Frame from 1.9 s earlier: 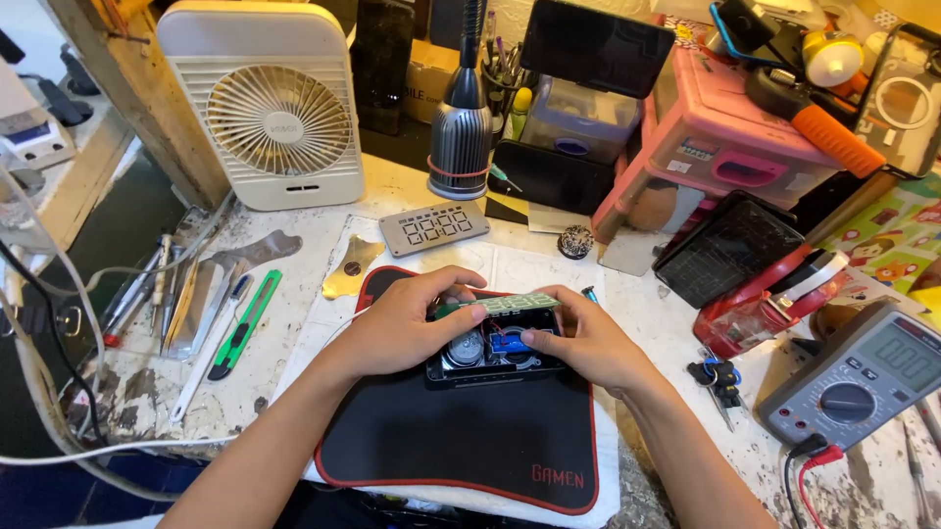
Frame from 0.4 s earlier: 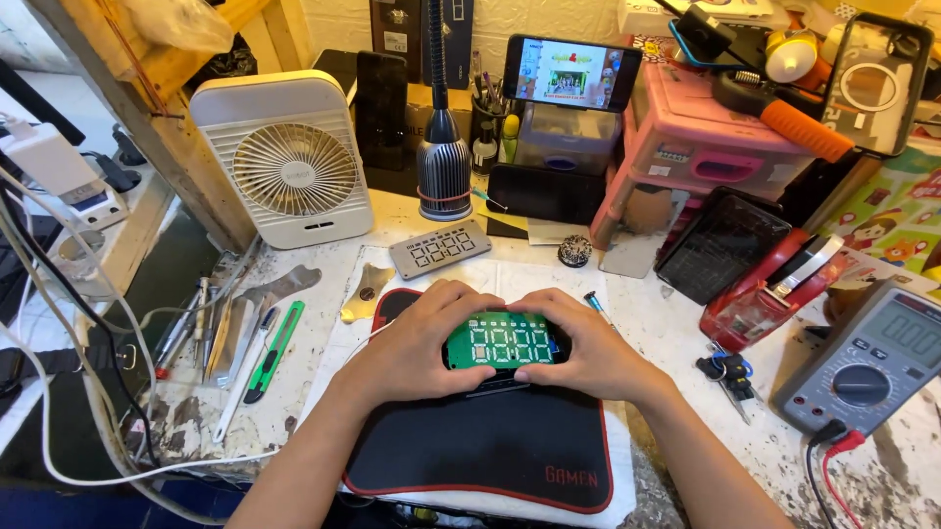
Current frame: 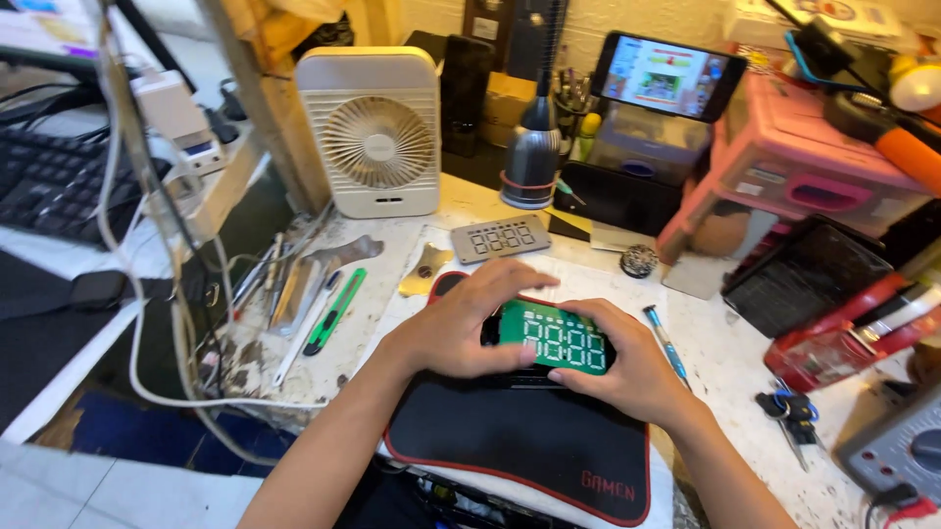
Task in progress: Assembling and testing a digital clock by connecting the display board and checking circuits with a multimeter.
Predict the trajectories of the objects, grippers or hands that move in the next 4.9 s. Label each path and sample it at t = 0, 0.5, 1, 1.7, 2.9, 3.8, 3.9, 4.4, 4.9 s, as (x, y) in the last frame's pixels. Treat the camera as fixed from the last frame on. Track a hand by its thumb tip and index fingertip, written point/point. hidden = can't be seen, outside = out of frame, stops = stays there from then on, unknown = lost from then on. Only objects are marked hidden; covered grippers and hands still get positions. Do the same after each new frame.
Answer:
left hand: (538, 362)/(552, 286) (358, 368)/(367, 347) (464, 312)/(454, 292) (483, 310)/(483, 310) (485, 314)/(486, 312) (490, 314)/(492, 315) (489, 313)/(494, 314) (500, 352)/(500, 291) (505, 366)/(504, 309)
right hand: (554, 379)/(557, 307) (563, 369)/(566, 302) (555, 366)/(567, 307) (554, 370)/(564, 305) (547, 370)/(555, 305) (547, 373)/(549, 306) (549, 375)/(551, 306) (550, 375)/(554, 305) (573, 384)/(572, 297)

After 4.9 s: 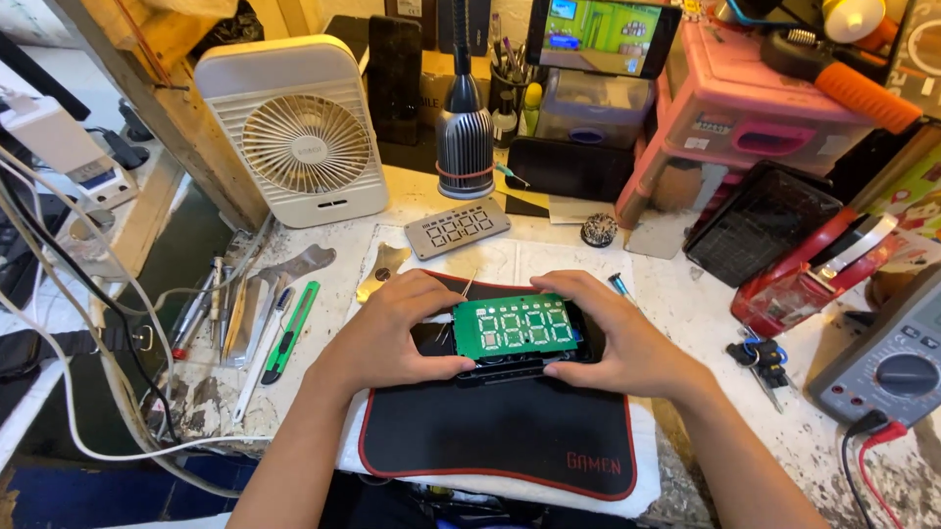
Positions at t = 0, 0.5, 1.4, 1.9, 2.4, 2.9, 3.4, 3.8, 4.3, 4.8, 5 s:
green clock display circuit board: (515, 328) (515, 333) (515, 333) (515, 333) (516, 333) (517, 333) (515, 329) (516, 329) (516, 327) (517, 293) (518, 291)
black clock housing with speaker and battery: (515, 363) (514, 368) (514, 368) (514, 367) (515, 368) (516, 368) (517, 363) (516, 364) (520, 362) (521, 341) (522, 339)
left hand: (474, 364)/(466, 304) (475, 373)/(464, 313) (474, 375)/(465, 313) (474, 375)/(465, 314) (474, 376)/(465, 313) (474, 374)/(465, 313) (484, 365)/(470, 313) (488, 365)/(470, 314) (488, 358)/(469, 314) (477, 296)/(468, 307) (478, 292)/(463, 312)
right hand: (545, 371)/(533, 282) (553, 365)/(541, 280) (554, 364)/(541, 290) (553, 363)/(539, 292) (553, 364)/(541, 293) (552, 363)/(540, 292) (551, 351)/(541, 288) (551, 349)/(540, 289) (550, 378)/(538, 288) (545, 319)/(540, 265) (545, 311)/(538, 268)

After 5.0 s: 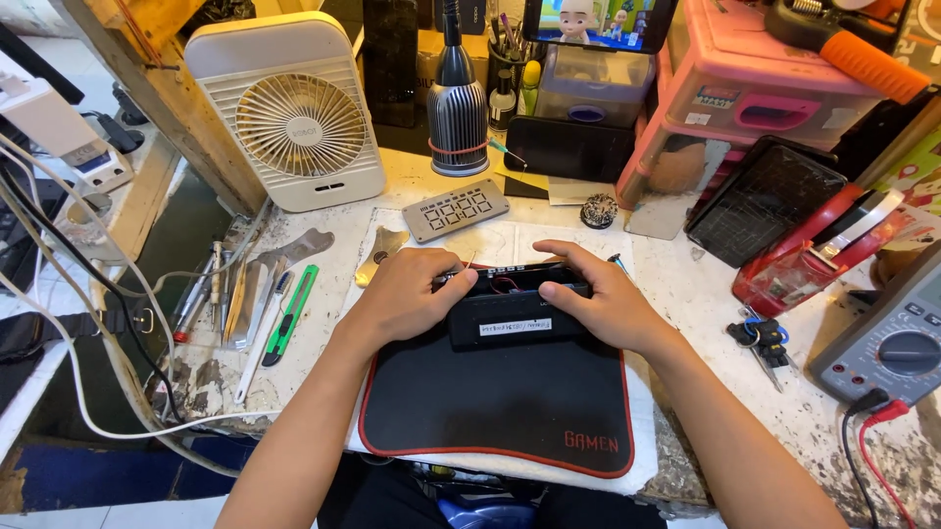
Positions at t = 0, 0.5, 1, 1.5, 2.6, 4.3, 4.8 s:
green clock display circuit board: (513, 270) (510, 267) (508, 299) (511, 313) stops
black clock housing with speaker and battery: (518, 317) (516, 312) (515, 339) (511, 349) stops
left hand: (472, 270)/(459, 292) (470, 267)/(452, 291) (474, 329)/(468, 284) (480, 359)/(467, 291) (483, 362)/(466, 295) (399, 252)/(414, 251) unknown
right hand: (540, 289)/(534, 247) (540, 280)/(530, 251) (540, 337)/(535, 265) (535, 338)/(521, 270) (537, 340)/(524, 269) (539, 347)/(528, 267) (538, 349)/(531, 269)

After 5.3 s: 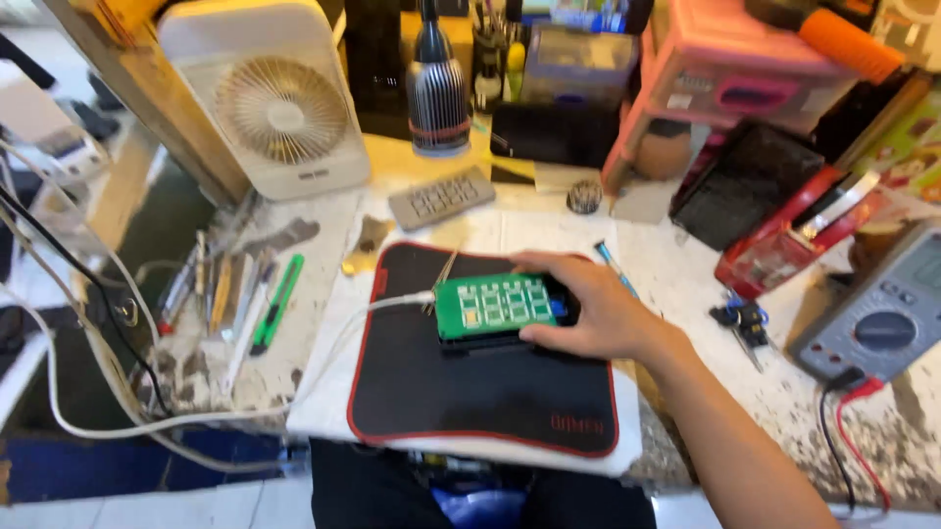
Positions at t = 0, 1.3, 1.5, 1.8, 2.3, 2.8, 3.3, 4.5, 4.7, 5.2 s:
green clock display circuit board: (496, 304) (495, 306) (495, 305) (494, 306) (495, 307) (502, 286) (491, 268) stops
black clock housing with speaker and battery: (500, 338) (492, 330) (491, 329) (491, 330) (492, 331) (501, 317) (489, 319) stops
left hand: (584, 517)/(559, 512) (434, 341)/(433, 283) (415, 307)/(415, 300) (413, 304)/(414, 306) (413, 304)/(415, 308) (447, 321)/(462, 261) (447, 252)/(461, 271) (436, 236)/(461, 255) (437, 236)/(459, 259) (439, 238)/(454, 266)
right hand: (522, 336)/(517, 258) (524, 333)/(515, 256) (526, 334)/(516, 256) (526, 335)/(518, 255) (526, 334)/(519, 255) (526, 301)/(521, 243) (557, 245)/(523, 241) (533, 269)/(511, 252) stops

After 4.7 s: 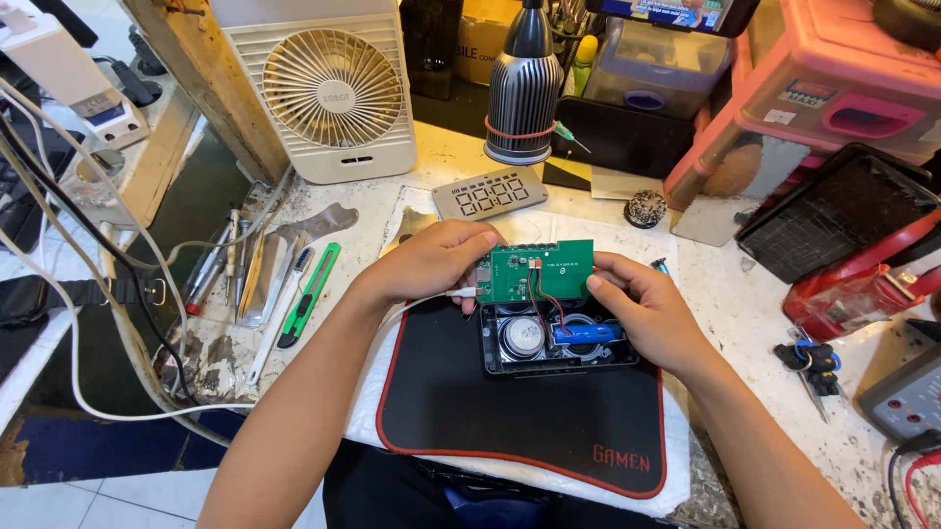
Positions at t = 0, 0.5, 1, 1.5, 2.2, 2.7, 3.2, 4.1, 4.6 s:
green clock display circuit board: (535, 272) (537, 274) (538, 272) (541, 271) (538, 271) (536, 275) (540, 273) (551, 278) (563, 291)
left hand: (488, 235)/(508, 261) (493, 238)/(504, 270) (493, 236)/(506, 269) (495, 234)/(509, 268) (493, 238)/(509, 267) (494, 239)/(509, 266) (496, 240)/(514, 266) (506, 267)/(528, 272) (516, 347)/(546, 239)
right hand: (591, 283)/(567, 258) (589, 285)/(566, 260) (595, 283)/(575, 253) (597, 282)/(581, 250) (543, 332)/(532, 298) (534, 331)/(533, 299) (555, 307)/(551, 297) (552, 297)/(558, 294) (562, 306)/(561, 301)

